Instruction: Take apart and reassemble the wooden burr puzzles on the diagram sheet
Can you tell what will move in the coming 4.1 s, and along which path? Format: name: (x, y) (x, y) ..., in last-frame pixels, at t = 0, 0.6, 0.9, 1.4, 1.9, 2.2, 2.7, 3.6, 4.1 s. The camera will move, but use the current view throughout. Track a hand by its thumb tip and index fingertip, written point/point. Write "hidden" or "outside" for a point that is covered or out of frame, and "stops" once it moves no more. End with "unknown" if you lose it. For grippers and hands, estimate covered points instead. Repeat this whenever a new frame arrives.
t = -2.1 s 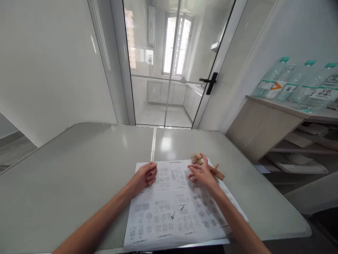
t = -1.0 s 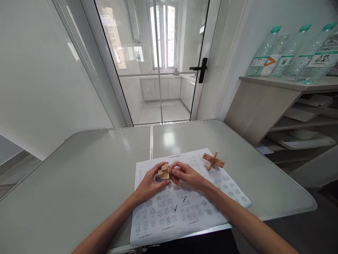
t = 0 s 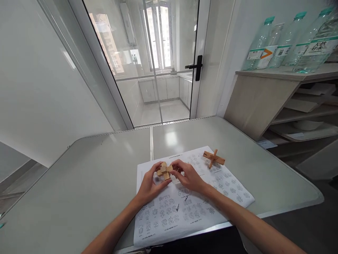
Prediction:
right hand: (171, 171)/(171, 171) (170, 170)/(170, 168) (171, 169)/(169, 168) (170, 171)/(167, 168) (170, 172)/(168, 169) (167, 176)/(165, 169) (166, 178)/(168, 177) (170, 171)/(168, 169) (170, 174)/(170, 175)

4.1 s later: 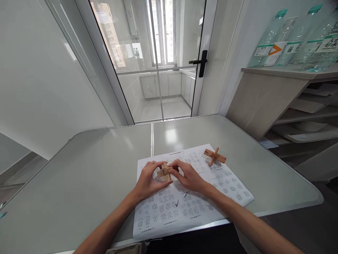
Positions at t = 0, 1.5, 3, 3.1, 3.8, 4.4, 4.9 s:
light wooden burr puzzle: (165, 172) (163, 170) (164, 173) (164, 173) (164, 175) (165, 181) (165, 180)
left hand: (171, 181)/(168, 164) (171, 181)/(168, 157) (169, 178)/(167, 162) (169, 180)/(168, 163) (171, 181)/(170, 164) (173, 191)/(174, 174) (174, 188)/(174, 173)
right hand: (170, 170)/(170, 171) (169, 172)/(170, 171) (169, 173)/(164, 169) (169, 174)/(163, 171) (169, 175)/(163, 174) (169, 182)/(162, 181) (170, 179)/(162, 177)

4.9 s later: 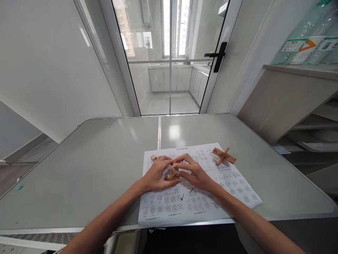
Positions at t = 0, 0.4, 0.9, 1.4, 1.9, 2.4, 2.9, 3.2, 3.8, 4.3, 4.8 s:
light wooden burr puzzle: (172, 172) (174, 162) (168, 162) (172, 163) (167, 163) (157, 157) (153, 155) stops
notched flat wooden cross-puzzle piece: (224, 156) (224, 156) (224, 156) (224, 156) (224, 156) (224, 156) (224, 156) (224, 156) (228, 156) (220, 148) (195, 146)
left hand: (180, 181)/(181, 167) (176, 170)/(173, 156) (172, 167)/(168, 153) (177, 174)/(175, 153) (174, 167)/(172, 155) (162, 155)/(157, 148) (173, 171)/(177, 172) stops
right hand: (177, 172)/(170, 169) (181, 160)/(178, 158) (181, 155)/(180, 154) (179, 162)/(176, 154) (176, 165)/(172, 157) (178, 164)/(174, 159) (185, 154)/(189, 146) (197, 148)/(206, 143) (203, 148)/(214, 145) (197, 149)/(203, 144) (188, 148)/(189, 156)

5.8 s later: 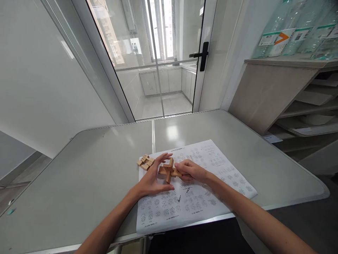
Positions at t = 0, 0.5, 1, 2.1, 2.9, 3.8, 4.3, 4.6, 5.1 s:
notched flat wooden cross-puzzle piece: (170, 171) (165, 167) (166, 166) (166, 164) (168, 161) (169, 158) (169, 157) (174, 152) (175, 152)
dark slotted wooden puzzle piece: hidden hidden hidden hidden (169, 167) (169, 170) (168, 176) (167, 172) (163, 168)
slotted flat wooden puzzle piece: hidden hidden hidden hidden (166, 158) (167, 157) (167, 158) (174, 152) (174, 152)
left hand: (175, 190)/(169, 155) (171, 179)/(166, 157) (173, 178)/(167, 155) (172, 177)/(165, 156) (171, 174)/(170, 163) (168, 169)/(170, 167) (170, 173)/(171, 172) (168, 165)/(168, 169) (168, 170)/(165, 167)
right hand: (175, 164)/(188, 172) (176, 161)/(179, 167) (172, 165)/(171, 163) (174, 162)/(172, 161) (174, 159)/(174, 159) (175, 158)/(175, 156) (175, 157)/(176, 156) (181, 150)/(182, 151) (182, 149)/(183, 150)

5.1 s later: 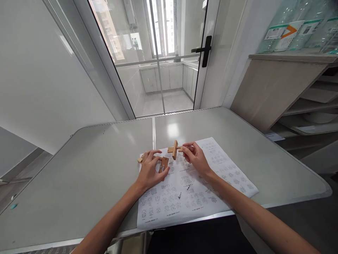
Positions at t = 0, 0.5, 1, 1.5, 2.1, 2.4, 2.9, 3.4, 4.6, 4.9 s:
notched flat wooden cross-puzzle piece: (175, 150) (173, 153) (169, 162) (171, 161) (173, 159) (174, 158) (180, 152) (182, 151) (177, 164) (169, 164)
dark slotted wooden puzzle piece: (164, 165) (164, 161) (157, 154) stops
slotted flat wooden puzzle piece: (175, 150) (173, 153) (168, 164) (168, 164) (167, 163) (167, 163) (163, 162) (170, 171) (165, 160) (166, 159)
left hand: (168, 167)/(165, 164) (168, 166)/(166, 152) (175, 177)/(168, 150) (174, 175)/(167, 151) (172, 173)/(165, 151) (171, 174)/(166, 150) (168, 173)/(163, 150) (170, 180)/(176, 161) (162, 167)/(169, 157) (169, 166)/(169, 157)
right hand: (182, 146)/(184, 148) (181, 148)/(182, 150) (176, 157)/(176, 158) (178, 155)/(178, 156) (180, 153)/(179, 154) (180, 152)/(180, 154) (188, 147)/(189, 148) (190, 146)/(190, 147) (180, 152)/(179, 156) (176, 158)/(174, 156)

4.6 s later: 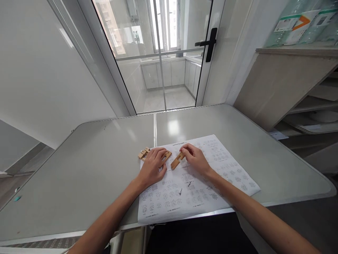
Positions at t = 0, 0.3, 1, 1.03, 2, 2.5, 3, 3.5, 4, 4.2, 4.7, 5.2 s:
notched flat wooden cross-puzzle piece: (178, 160) (170, 160) (167, 157) (167, 157) (169, 155) stops
left hand: (163, 163)/(170, 153) (170, 163)/(170, 153) (168, 161)/(169, 153) (168, 161)/(169, 154) (171, 167)/(176, 165) (171, 167)/(176, 164) (171, 167)/(176, 165) (171, 167)/(175, 166) (171, 167)/(176, 164) (171, 167)/(176, 164) (170, 166)/(174, 166) (156, 151)/(157, 145)
right hand: (182, 149)/(181, 153) (177, 155)/(175, 152) (178, 157)/(175, 157) (178, 157)/(175, 158) (176, 163)/(173, 166) stops

